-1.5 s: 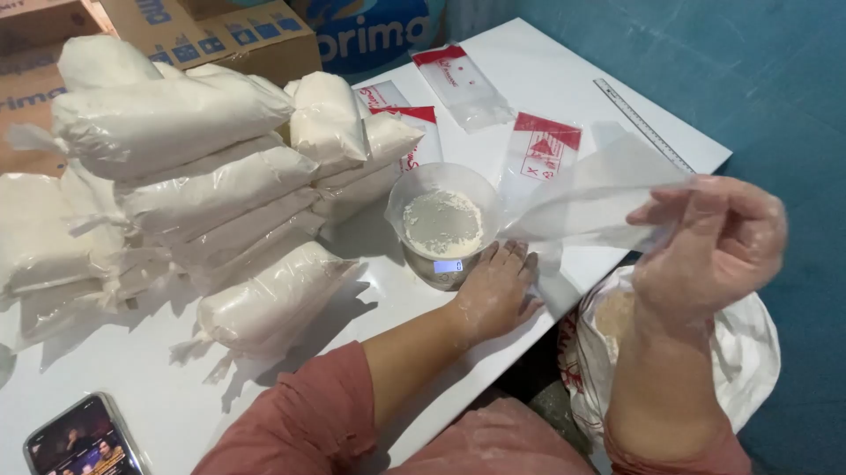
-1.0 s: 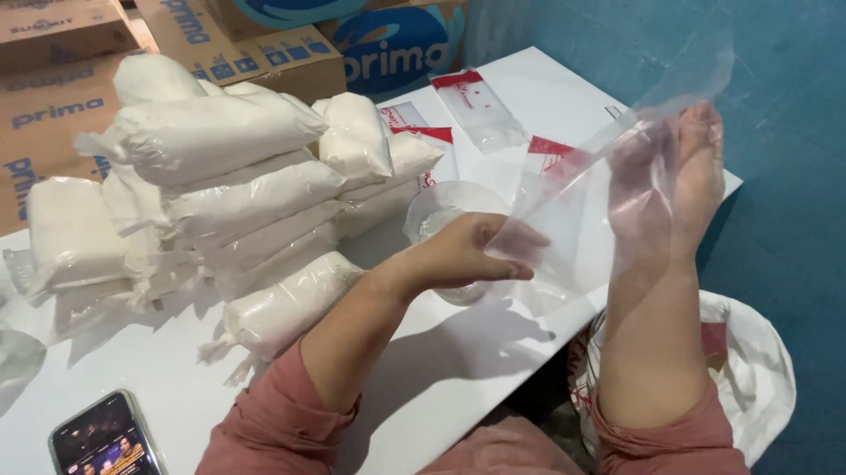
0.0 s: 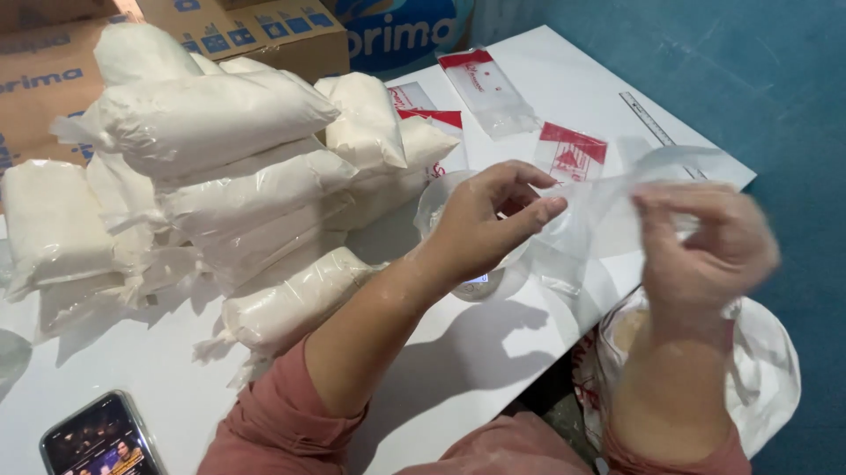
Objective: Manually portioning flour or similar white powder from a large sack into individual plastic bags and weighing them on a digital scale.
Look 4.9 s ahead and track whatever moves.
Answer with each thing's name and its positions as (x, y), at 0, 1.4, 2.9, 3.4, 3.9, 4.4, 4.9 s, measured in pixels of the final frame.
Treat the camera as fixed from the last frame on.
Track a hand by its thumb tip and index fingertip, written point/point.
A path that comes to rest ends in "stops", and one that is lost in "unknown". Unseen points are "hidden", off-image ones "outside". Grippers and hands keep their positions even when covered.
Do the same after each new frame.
clear plastic bag: (601, 224) (574, 258) (560, 248) (558, 203) (485, 193) (253, 299) outside
left hand: (556, 204)/(548, 184) (588, 295)/(590, 212) (526, 247)/(578, 190) (528, 231)/(536, 181) (453, 241)/(459, 188) (257, 344)/(203, 295) outside
right hand: (628, 182)/(649, 210) (584, 231)/(588, 236) (558, 253)/(587, 226) (558, 222)/(590, 198) (548, 209)/(528, 196) (290, 268)/(260, 278) (92, 386)/(8, 342)

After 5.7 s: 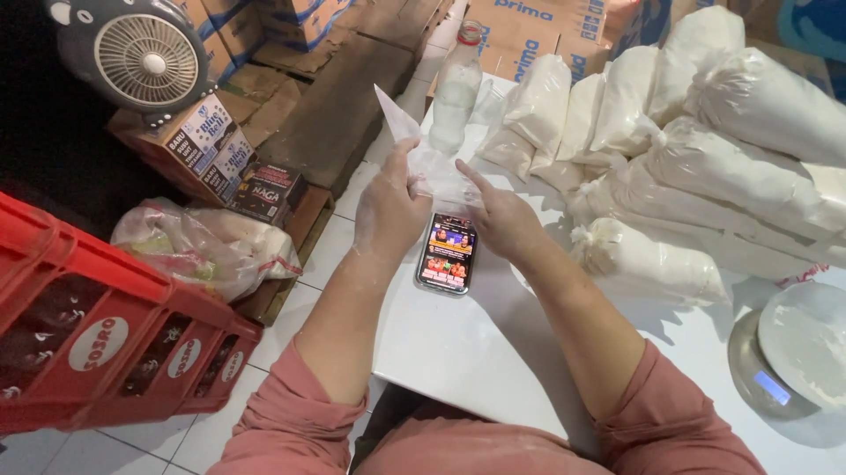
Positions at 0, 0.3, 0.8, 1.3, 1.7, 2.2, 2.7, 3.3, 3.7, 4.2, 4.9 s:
clear plastic bag: (431, 161) (444, 162) (481, 178) (532, 159) (620, 170) (779, 228) outside outside outside outside outside
left hand: (415, 186)/(413, 145) (425, 186)/(421, 145) (456, 184)/(464, 139) (489, 177)/(507, 127) (556, 199)/(590, 130) (716, 250)/(797, 176) outside outside outside outside outside
right hand: (473, 203)/(459, 162) (490, 196)/(470, 145) (500, 194)/(497, 169) (594, 175)/(584, 152) (680, 181)/(673, 159) (823, 250)/(812, 226) outside outside outside outside outside

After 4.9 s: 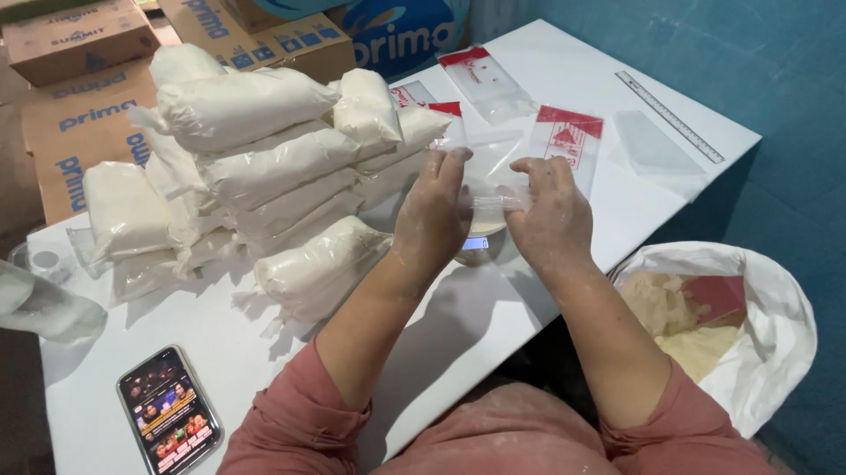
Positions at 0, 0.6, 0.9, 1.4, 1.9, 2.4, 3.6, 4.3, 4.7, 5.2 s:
clear plastic bag: (494, 182) (485, 181) (480, 185) (659, 213) (696, 302) (671, 336) (689, 312) (672, 322) (662, 325) (645, 358)
small clear plastic scoop: hidden hidden hidden hidden hidden (665, 304) (705, 290) (722, 304) (708, 295) (674, 306)
left hand: (459, 196)/(466, 158) (476, 187)/(473, 190) (466, 170)/(458, 187) (647, 187)/(631, 207) (674, 284)/(664, 290) (659, 318)/(643, 320) (676, 293)/(660, 297) (668, 295)/(652, 305) (634, 309)/(632, 313) (636, 321)/(620, 324)
right hand: (513, 191)/(519, 171) (494, 191)/(494, 185) (477, 216)/(482, 173) (650, 228)/(662, 201) (746, 273)/(733, 280) (639, 302)/(652, 304) (733, 279)/(720, 286) (761, 296)/(752, 299) (697, 293)/(715, 286) (666, 305)/(687, 312)

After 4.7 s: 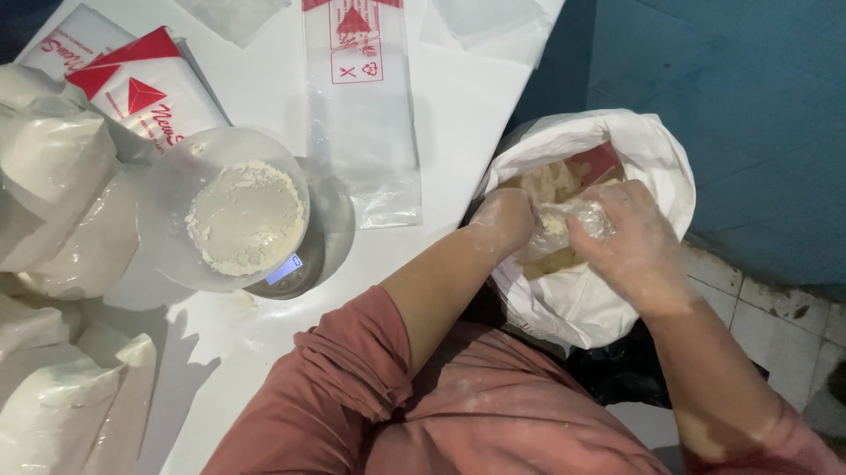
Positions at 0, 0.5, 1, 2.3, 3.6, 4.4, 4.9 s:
clear plastic bag: (547, 234) (541, 265) (538, 267) (538, 230) (532, 252) (530, 256) (540, 232)
small clear plastic scoop: (579, 218) (556, 195) (550, 191) (579, 218) (564, 188) (540, 185) (571, 197)
left hand: (516, 228)/(515, 230) (524, 228)/(510, 235) (517, 246)/(511, 244) (523, 216)/(523, 217) (507, 233)/(502, 245) (507, 240)/(499, 246) (502, 214)/(508, 221)
right hand: (567, 223)/(584, 200) (547, 200)/(571, 195) (545, 202)/(557, 203) (613, 201)/(606, 204) (563, 209)/(565, 210) (559, 177)/(548, 185) (593, 188)/(589, 199)

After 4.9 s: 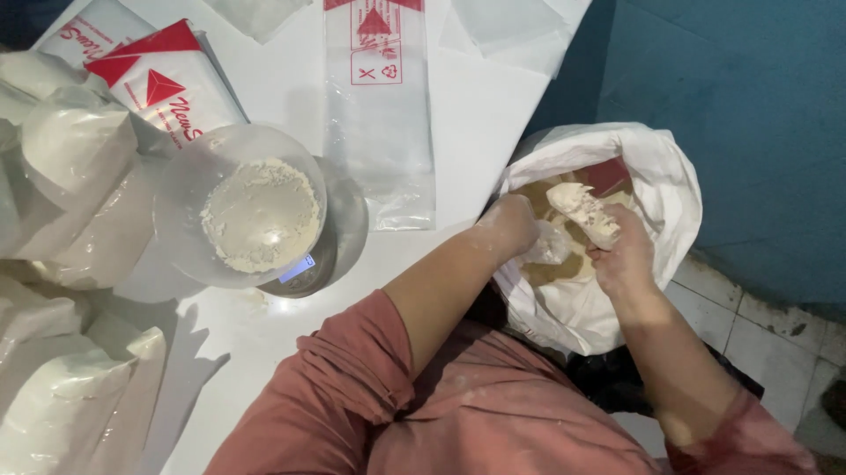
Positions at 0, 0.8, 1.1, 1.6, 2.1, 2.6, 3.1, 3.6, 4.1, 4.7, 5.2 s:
clear plastic bag: (549, 245) (540, 240) (539, 247) (546, 233) (535, 240) (537, 242) (537, 238) (539, 237) (538, 232) (528, 246) (532, 246)
small clear plastic scoop: (583, 212) (561, 230) (565, 233) (567, 225) (558, 223) (561, 225) (565, 226) (567, 234) (578, 225) hidden hidden
left hand: (512, 225)/(517, 233) (528, 231)/(533, 227) (516, 233)/(516, 236) (518, 231)/(516, 236) (509, 232)/(505, 239) (511, 233)/(507, 240) (518, 228)/(516, 231) (519, 239)/(519, 239) (505, 247)/(508, 243) (518, 247)/(509, 253) (513, 251)/(505, 258)
right hand: (605, 206)/(600, 216) (557, 230)/(561, 222) (557, 236)/(566, 225) (570, 228)/(578, 220) (551, 233)/(557, 231) (559, 268)/(556, 249) (587, 216)/(580, 226) (583, 217)/(586, 212) (598, 215)/(610, 202) (552, 216)/(552, 220) (538, 229)/(544, 236)

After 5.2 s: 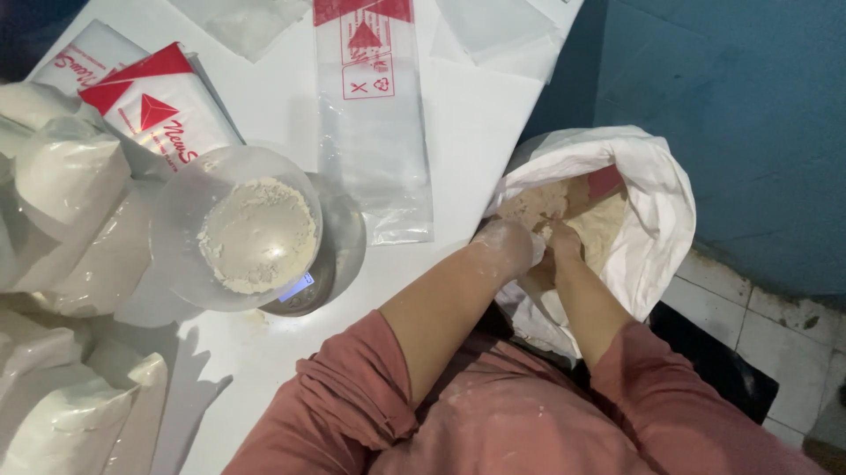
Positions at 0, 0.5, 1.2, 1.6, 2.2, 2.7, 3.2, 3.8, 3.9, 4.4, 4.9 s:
clear plastic bag: (537, 248) (545, 233) (537, 248) (540, 246) (535, 234) (545, 233) (549, 231) (547, 223) (551, 229) (544, 245) (552, 251)
small clear plastic scoop: hidden (581, 218) (550, 234) (565, 216) (553, 194) (559, 210) (586, 223) (557, 223) (565, 221) (571, 199) hidden
left hand: (518, 254)/(510, 261) (525, 242)/(528, 239) (536, 228)/(536, 215) (514, 252)/(510, 257) (528, 244)/(517, 248) (527, 237)/(522, 246) (530, 229)/(526, 232) (527, 232)/(522, 234) (526, 234)/(522, 236) (525, 245)/(529, 247) (525, 260)/(525, 264)
right hand: (542, 229)/(548, 236) (598, 212)/(599, 221) (547, 237)/(554, 229) (583, 201)/(591, 194) (537, 199)/(551, 190) (571, 197)/(567, 204) (602, 206)/(606, 206) (557, 224)/(566, 216) (569, 222)/(576, 210) (570, 211)/(574, 204) (546, 230)/(559, 233)

